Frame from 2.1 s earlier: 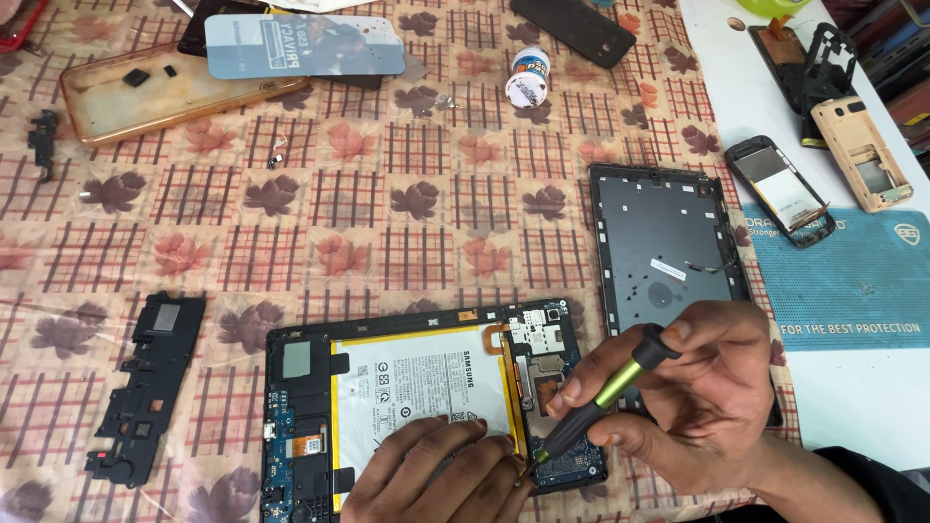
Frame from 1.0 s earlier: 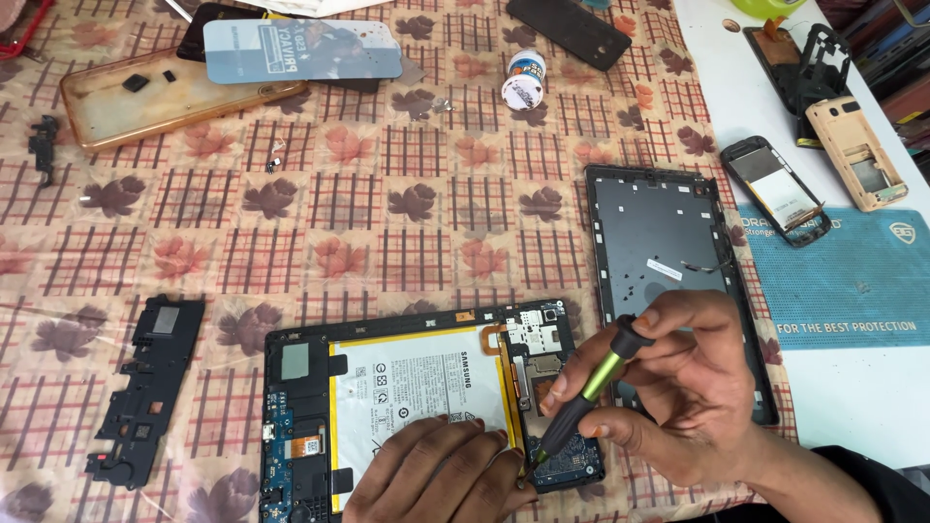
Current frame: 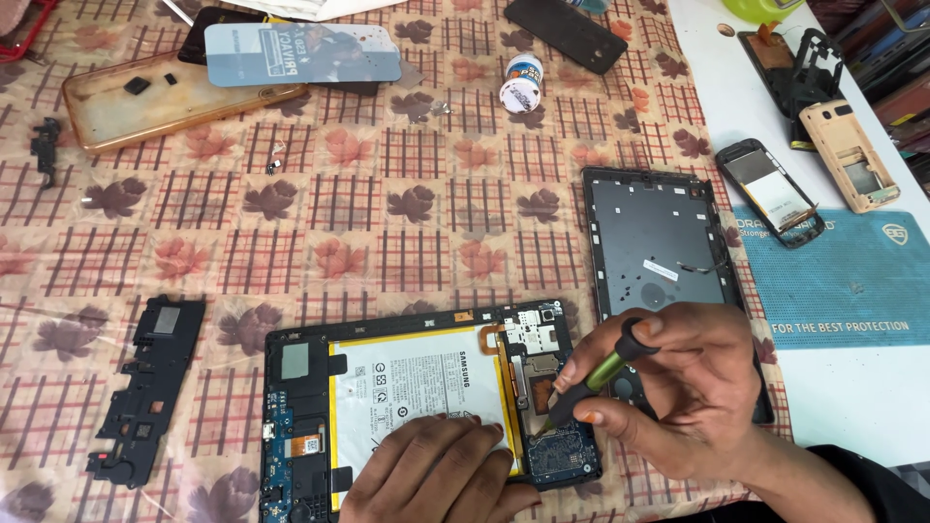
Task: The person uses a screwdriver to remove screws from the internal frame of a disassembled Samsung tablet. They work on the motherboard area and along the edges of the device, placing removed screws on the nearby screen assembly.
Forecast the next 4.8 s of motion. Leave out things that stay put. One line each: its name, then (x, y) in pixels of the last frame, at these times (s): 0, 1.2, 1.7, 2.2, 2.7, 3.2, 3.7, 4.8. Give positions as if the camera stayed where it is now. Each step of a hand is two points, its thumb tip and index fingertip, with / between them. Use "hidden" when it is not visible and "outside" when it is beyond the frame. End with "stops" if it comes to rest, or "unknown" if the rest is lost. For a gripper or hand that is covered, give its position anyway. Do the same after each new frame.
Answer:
green and black screwdriver: (597, 376) (601, 427) (609, 446) (612, 470) (611, 443) (606, 460) (662, 376) (717, 309)
left hand: (536, 489)/(492, 463) (539, 491)/(506, 465) (535, 491)/(506, 465) (534, 488)/(509, 463) (538, 496)/(507, 469) (551, 503)/(510, 457) (548, 500)/(524, 448) (547, 506)/(525, 453)
right hand: (594, 411)/(647, 329) (592, 471)/(637, 397) (609, 486)/(641, 433) (601, 501)/(621, 467) (590, 498)/(641, 427) (615, 496)/(642, 454) (628, 415)/(744, 344) (698, 334)/(775, 268)

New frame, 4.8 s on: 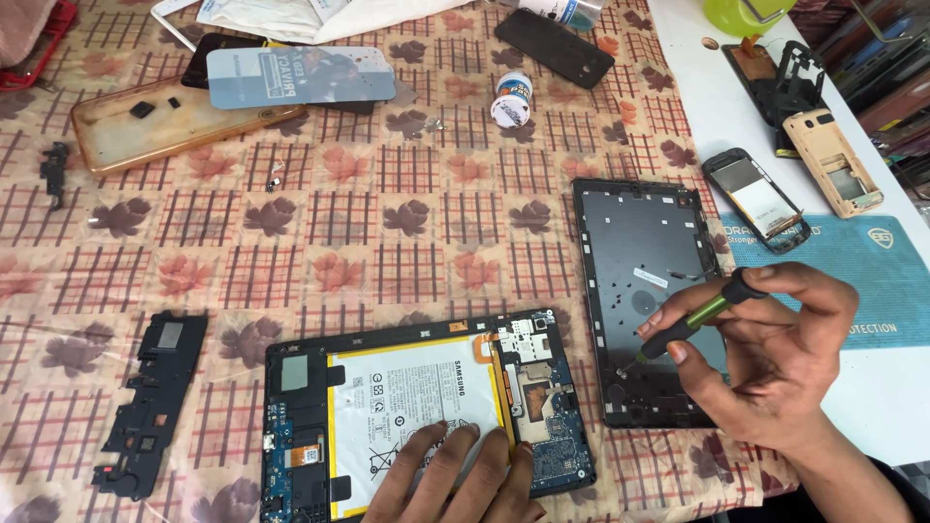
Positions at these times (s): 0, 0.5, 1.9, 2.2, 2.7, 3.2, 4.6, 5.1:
green and black screwdriver: (697, 317) (701, 347) (639, 366) (644, 360) (644, 359) (637, 360) (648, 367) (646, 370)
left hand: (542, 514)/(519, 462) (544, 510)/(521, 461) (544, 510)/(521, 459) (544, 511)/(520, 460) (546, 511)/(519, 461) (546, 510)/(519, 460) (588, 505)/(539, 422) (548, 506)/(521, 444)
right hand: (682, 341)/(750, 277) (681, 374)/(780, 308) (622, 397)/(697, 330) (631, 388)/(704, 317) (630, 388)/(704, 321) (624, 390)/(694, 320) (633, 394)/(710, 326) (628, 397)/(708, 332)

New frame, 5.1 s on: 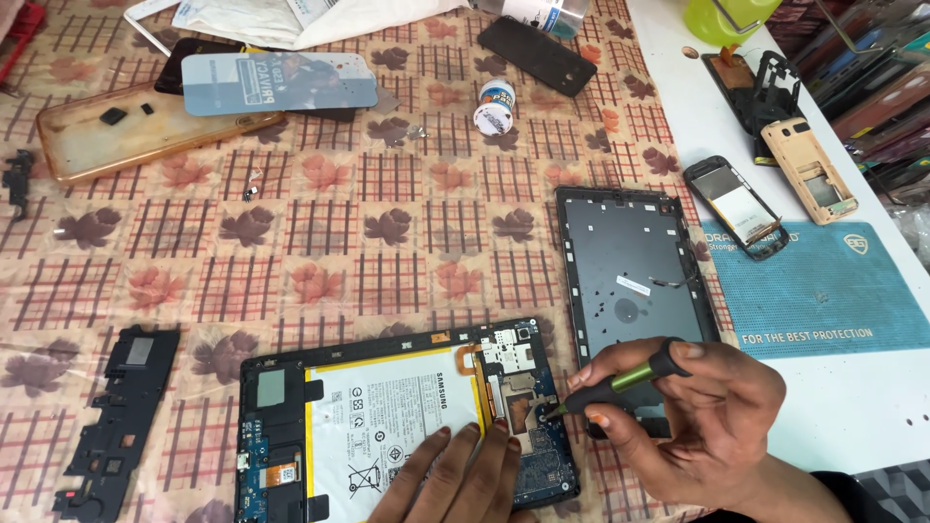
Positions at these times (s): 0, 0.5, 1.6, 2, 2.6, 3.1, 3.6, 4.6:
green and black screwdriver: (622, 381) (623, 370) (650, 354) (618, 360) (593, 359) (571, 380) (570, 394) (580, 412)
opened Samsung tablet: (404, 437) (405, 439) (388, 422) stops
left hand: (528, 517)/(501, 455) (485, 488)/(499, 469) (491, 508)/(471, 458) (491, 506)/(474, 461) (491, 509)/(473, 461) (490, 506)/(474, 461) (490, 507)/(473, 459) (486, 479)/(487, 474)
right hand: (604, 407)/(680, 343) (616, 394)/(687, 326) (631, 377)/(713, 319) (600, 382)/(679, 319) (584, 381)/(656, 324) (570, 422)/(602, 357) (565, 420)/(640, 370) (576, 444)/(621, 405)

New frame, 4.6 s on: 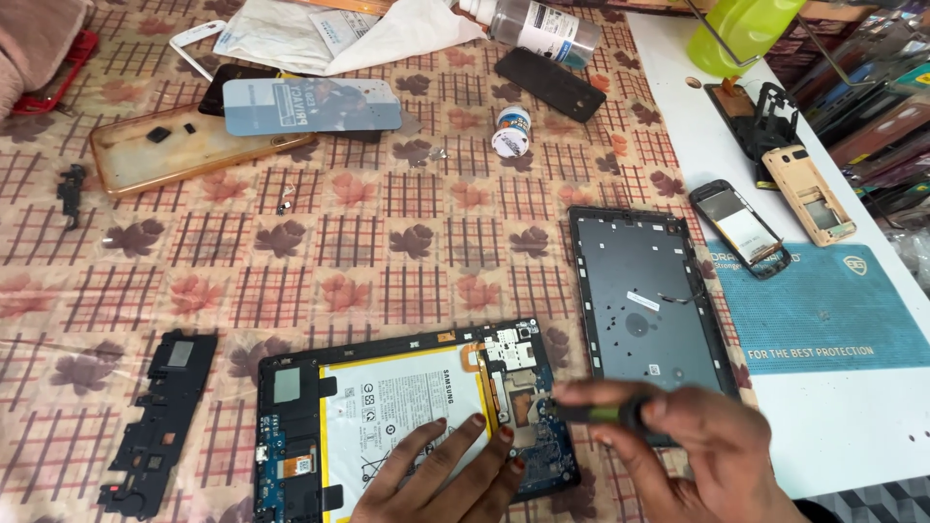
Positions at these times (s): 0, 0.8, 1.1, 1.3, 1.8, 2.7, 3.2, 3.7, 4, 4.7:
green and black screwdriver: (602, 414) (620, 429) (726, 397) (773, 390) (736, 405) (691, 445) (690, 449) (688, 452) (691, 459) (689, 472)
opened Samsung tablet: (416, 430) (414, 439) (439, 447) (438, 449) (441, 449) (432, 452) (435, 452) (434, 450) (436, 451) (441, 455)
left hand: (507, 482)/(508, 477) (513, 494)/(509, 475) (535, 508)/(535, 472) (543, 513)/(545, 480) (532, 513)/(546, 474) (538, 507)/(541, 470) (524, 510)/(544, 483) (525, 509)/(546, 485) (525, 512)/(545, 484) (538, 508)/(544, 475)
right hand: (597, 445)/(642, 407) (639, 430)/(632, 378) (677, 404)/(801, 377) (717, 389)/(831, 372) (690, 407)/(792, 392) (797, 434)/(726, 371) (773, 437)/(657, 419) (779, 454)/(669, 404) (771, 455)/(644, 428) (732, 471)/(642, 436)

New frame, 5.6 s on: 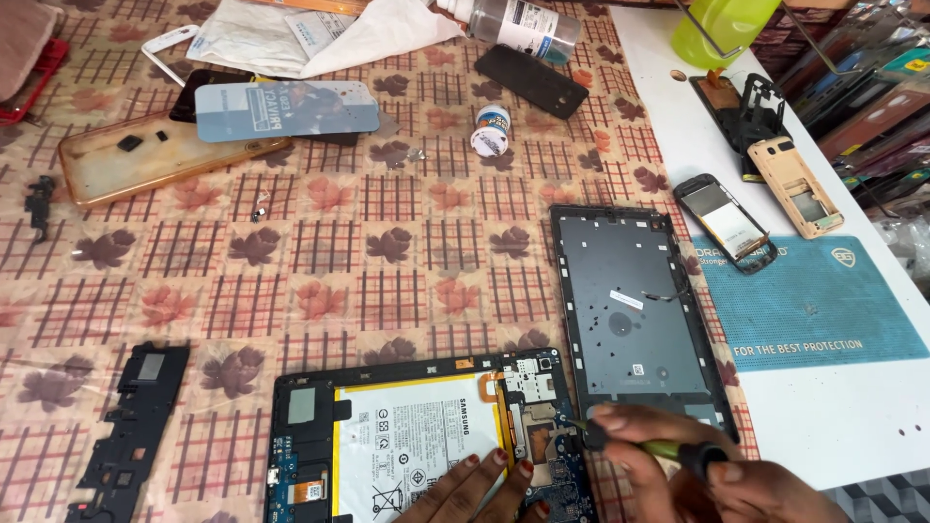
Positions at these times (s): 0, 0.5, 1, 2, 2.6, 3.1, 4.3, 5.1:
green and black screwdriver: (654, 446) (643, 434) (646, 441) (677, 417) (710, 403) (706, 408) (632, 372) (633, 369)
left hand: (514, 513)/(531, 481) (514, 512)/(525, 478) (511, 515)/(527, 486) (521, 510)/(519, 461) (531, 517)/(528, 472) stops
right hand: (695, 462)/(636, 435) (664, 441)/(665, 401) (664, 452)/(663, 429) (700, 427)/(676, 400) (672, 405)/(773, 408) (666, 425)/(701, 417) (599, 385)/(704, 359) (597, 383)/(708, 358)

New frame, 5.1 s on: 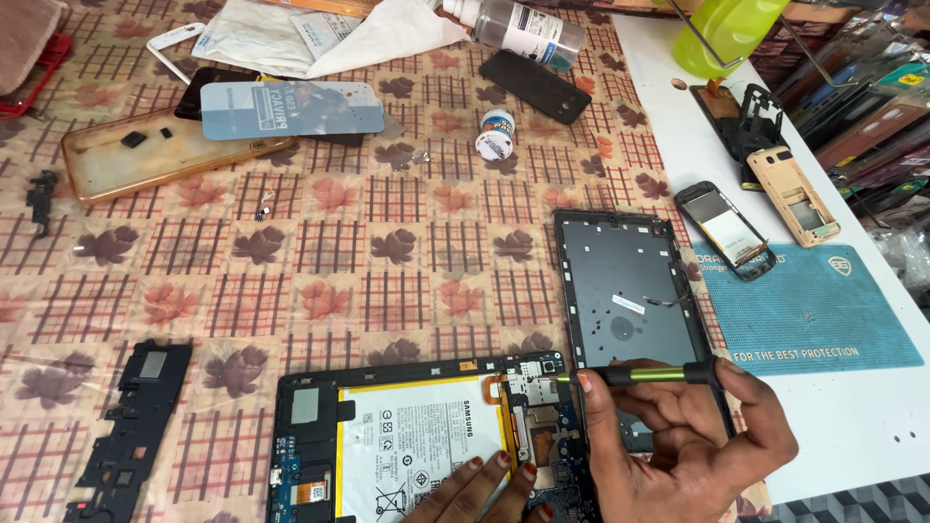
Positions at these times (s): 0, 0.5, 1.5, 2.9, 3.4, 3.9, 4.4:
green and black screwdriver: (644, 373) (634, 375) (605, 396) (577, 414) (593, 415) (747, 416) (701, 372)
left hand: (535, 514)/(528, 470) (537, 514)/(527, 473) (525, 516)/(526, 476) (514, 513)/(516, 467) (515, 510)/(517, 464) (521, 522)/(537, 490) (525, 522)/(535, 488)
right hand: (606, 386)/(720, 364) (597, 388)/(709, 369) (576, 404)/(642, 392) (557, 426)/(607, 410) (558, 422)/(619, 410) (703, 392)/(735, 372) (678, 382)/(765, 377)

